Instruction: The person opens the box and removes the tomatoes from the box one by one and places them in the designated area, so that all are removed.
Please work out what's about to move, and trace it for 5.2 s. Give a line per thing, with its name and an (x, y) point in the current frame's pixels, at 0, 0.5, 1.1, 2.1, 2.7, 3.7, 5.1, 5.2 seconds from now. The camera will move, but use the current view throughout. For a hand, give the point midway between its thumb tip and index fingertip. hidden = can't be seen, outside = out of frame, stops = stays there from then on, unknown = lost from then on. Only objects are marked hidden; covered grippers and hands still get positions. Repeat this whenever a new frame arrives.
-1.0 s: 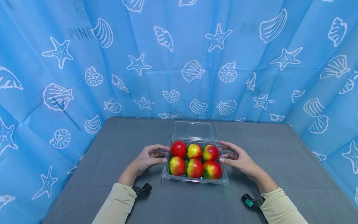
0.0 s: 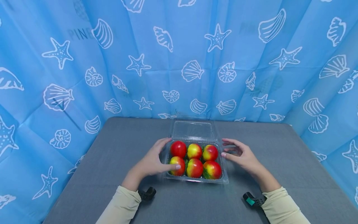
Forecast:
red and yellow tomato: (212, 170) (212, 170) (212, 170) (212, 170) (212, 170) (212, 170) (217, 162) (217, 162)
right hand: (227, 147) (228, 146) (222, 152) (216, 165) (215, 168) (216, 167) (224, 156) (224, 155)

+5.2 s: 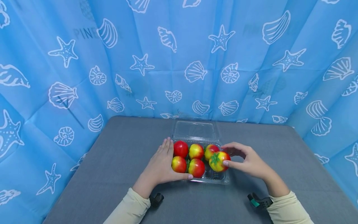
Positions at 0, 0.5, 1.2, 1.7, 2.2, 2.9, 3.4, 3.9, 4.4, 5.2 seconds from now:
red and yellow tomato: (219, 162) (220, 162) (221, 162) (221, 161) (224, 157) (231, 147) (235, 144) (237, 143) (241, 141) (265, 139)
right hand: (226, 155) (228, 155) (228, 157) (228, 156) (232, 152) (240, 143) (243, 141) (244, 142) (250, 141) (272, 139)

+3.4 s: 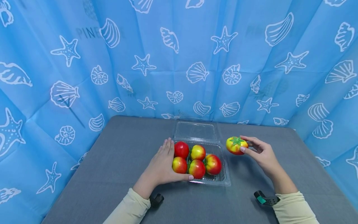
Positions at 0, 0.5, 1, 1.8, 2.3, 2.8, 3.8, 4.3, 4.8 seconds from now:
red and yellow tomato: (237, 146) (238, 145) (242, 143) (266, 141) (275, 143) (276, 147) (272, 149) stops
right hand: (244, 143) (246, 143) (251, 142) (274, 141) (283, 144) (284, 146) (281, 148) stops

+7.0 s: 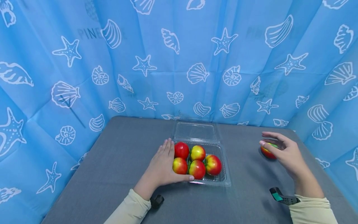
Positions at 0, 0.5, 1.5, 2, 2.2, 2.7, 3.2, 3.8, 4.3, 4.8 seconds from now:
right hand: (265, 138) (247, 142) (224, 154) (219, 158) (219, 159) (217, 161) (217, 161) stops

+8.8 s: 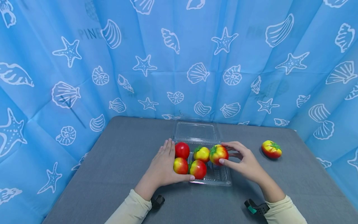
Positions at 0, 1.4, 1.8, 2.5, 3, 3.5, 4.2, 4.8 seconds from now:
red and yellow tomato: (219, 155) (228, 148) (231, 147) (234, 146) (235, 148) (233, 151) stops
right hand: (224, 152) (234, 145) (237, 144) (241, 143) (242, 145) (241, 148) (240, 150) (239, 151)

